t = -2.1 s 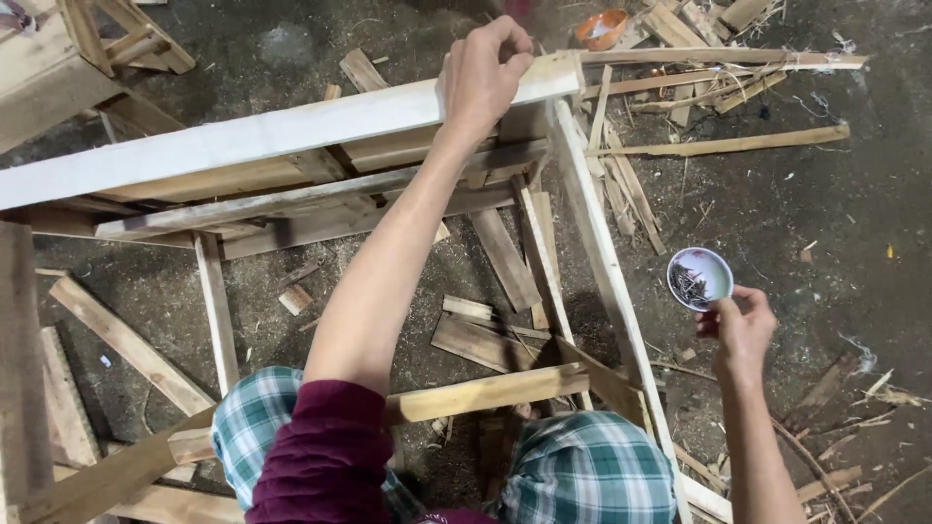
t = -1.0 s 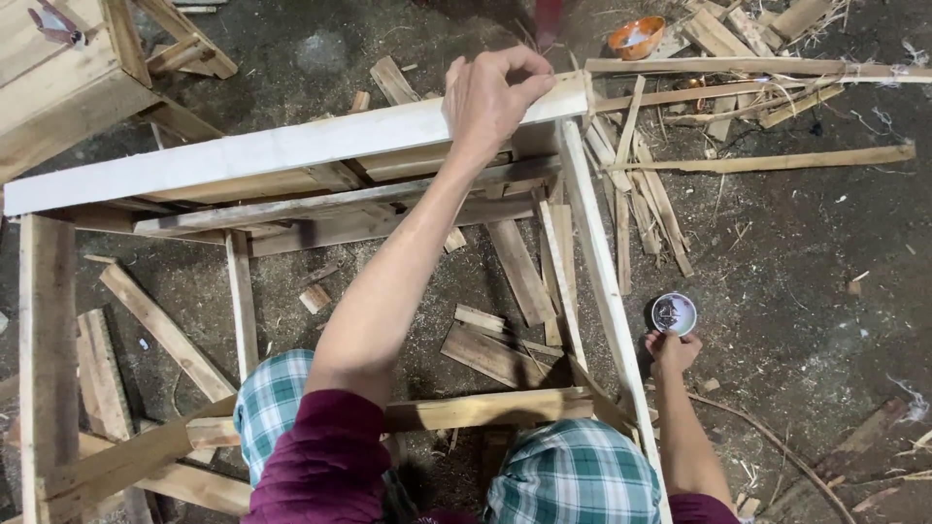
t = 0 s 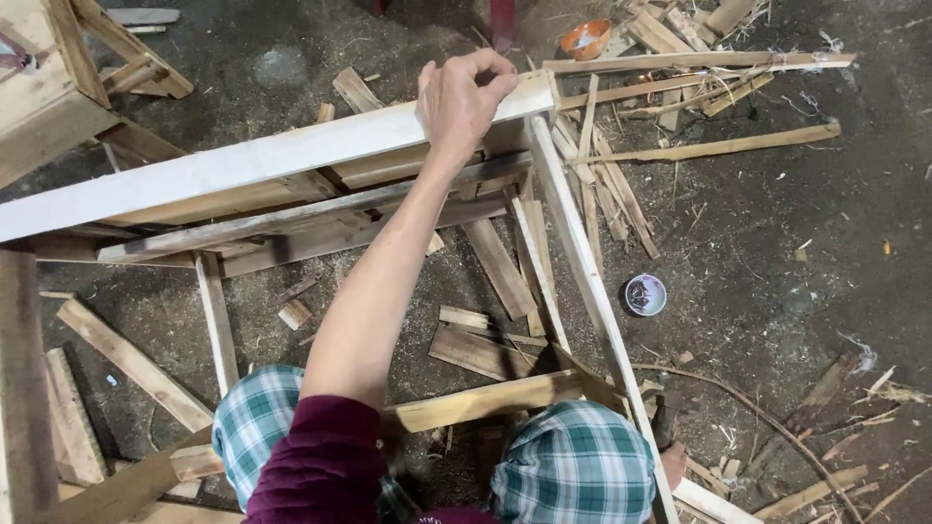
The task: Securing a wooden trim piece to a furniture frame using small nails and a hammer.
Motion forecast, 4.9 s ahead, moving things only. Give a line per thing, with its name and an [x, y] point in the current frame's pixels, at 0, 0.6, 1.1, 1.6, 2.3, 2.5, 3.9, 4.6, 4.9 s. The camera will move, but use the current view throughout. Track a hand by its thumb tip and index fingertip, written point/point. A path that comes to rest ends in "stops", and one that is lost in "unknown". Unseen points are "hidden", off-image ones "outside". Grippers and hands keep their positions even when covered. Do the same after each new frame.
claw hammer with dark handle: [680, 437] [709, 451] [699, 288] [629, 199] [631, 187] [631, 180] [612, 148] [620, 154] [621, 152]
left hand: [515, 74]/[511, 78] [515, 74]/[514, 82] [514, 73]/[511, 78] [516, 71]/[512, 78] [512, 68]/[512, 77] [510, 68]/[512, 79] [494, 73]/[510, 70] [506, 81]/[523, 74] [509, 100]/[504, 105]

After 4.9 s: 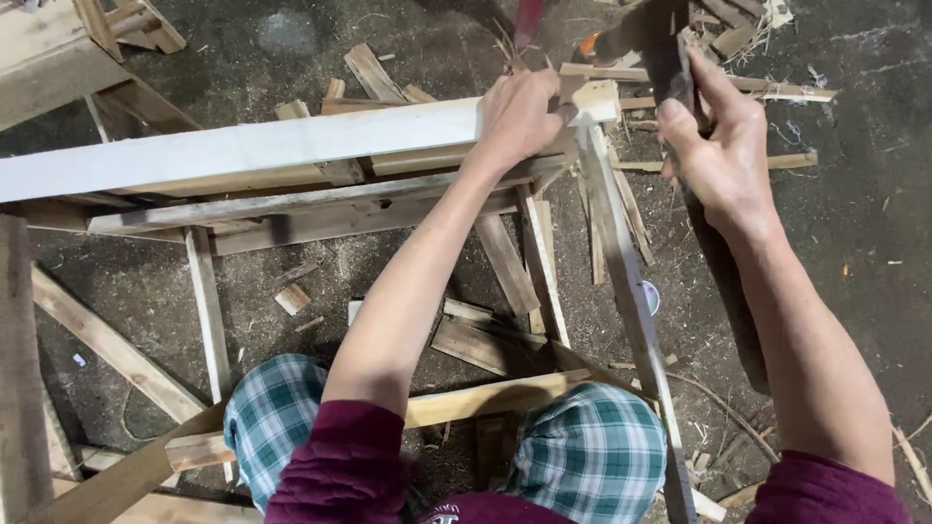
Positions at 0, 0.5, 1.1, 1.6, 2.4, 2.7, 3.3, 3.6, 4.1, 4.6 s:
claw hammer with dark handle: [702, 178] [687, 175] [691, 179] [692, 179] [705, 190] [718, 213] [714, 280] [718, 316] [706, 333] [706, 243]
left hand: [567, 108]/[563, 112] [569, 109]/[560, 119] [553, 112]/[556, 111] [571, 121]/[554, 121] [572, 127]/[570, 94] [570, 130]/[582, 68] [572, 86]/[578, 83] [557, 87]/[576, 78] [578, 103]/[573, 72] [564, 105]/[567, 71]
right hand: [669, 116]/[676, 45] [652, 121]/[669, 57] [663, 120]/[678, 48] [651, 121]/[661, 54] [675, 112]/[686, 48] [686, 141]/[678, 88] [689, 211]/[693, 156] [685, 259]/[693, 208] [681, 274]/[685, 228] [680, 190]/[686, 127]

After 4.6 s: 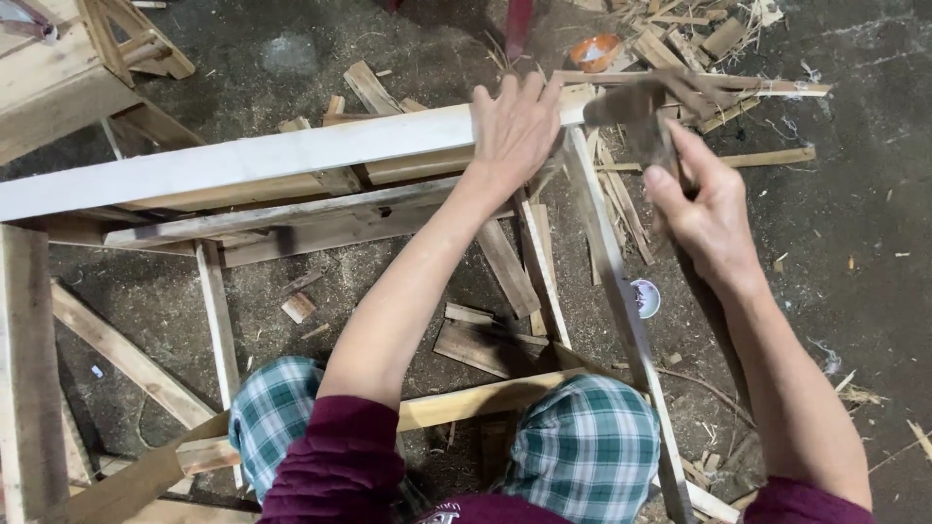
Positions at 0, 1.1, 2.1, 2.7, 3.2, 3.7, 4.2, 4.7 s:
claw hammer with dark handle: [681, 226] [688, 269] [649, 143] [666, 158] [650, 155] [665, 167] [667, 168] [709, 175]
left hand: [547, 104]/[548, 72] [576, 117]/[555, 75] [524, 124]/[530, 56] [530, 126]/[531, 84] [530, 131]/[531, 105] [530, 125]/[547, 83] [527, 129]/[534, 112] [528, 126]/[546, 104]
right hand: [652, 175]/[657, 116] [662, 203]/[668, 155] [620, 101]/[627, 37] [627, 93]/[630, 40] [618, 110]/[626, 52] [636, 119]/[644, 62] [621, 94]/[629, 40] [675, 60]/[670, 39]

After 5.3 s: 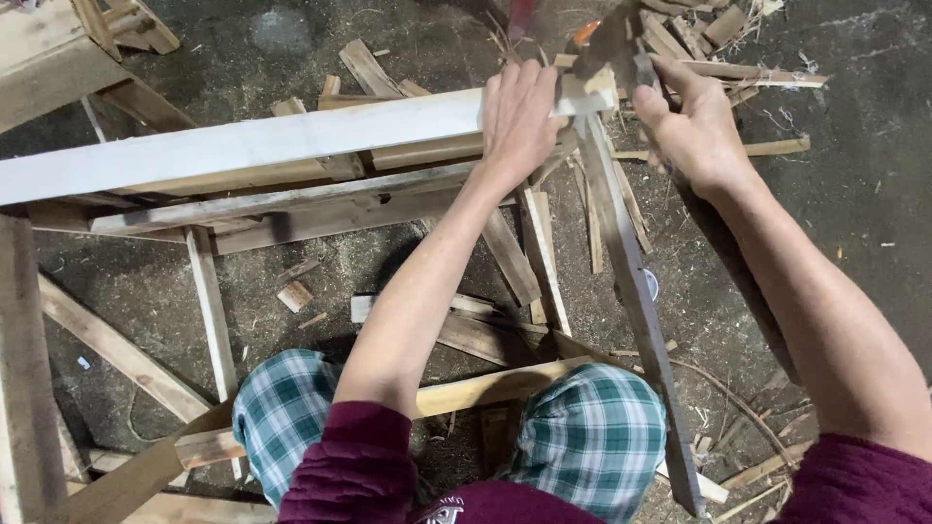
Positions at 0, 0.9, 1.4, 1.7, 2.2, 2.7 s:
claw hammer with dark handle: [684, 175] [690, 162] [698, 148] [701, 151] [692, 161] [729, 397]
left hand: [559, 116]/[550, 84] [550, 112]/[548, 90] [550, 111]/[545, 88] [558, 111]/[548, 90] [562, 112]/[552, 85] [576, 116]/[578, 70]
right hand: [655, 88]/[653, 52] [658, 73]/[653, 27] [651, 80]/[652, 28] [653, 83]/[652, 29] [653, 90]/[641, 63] [724, 335]/[727, 342]

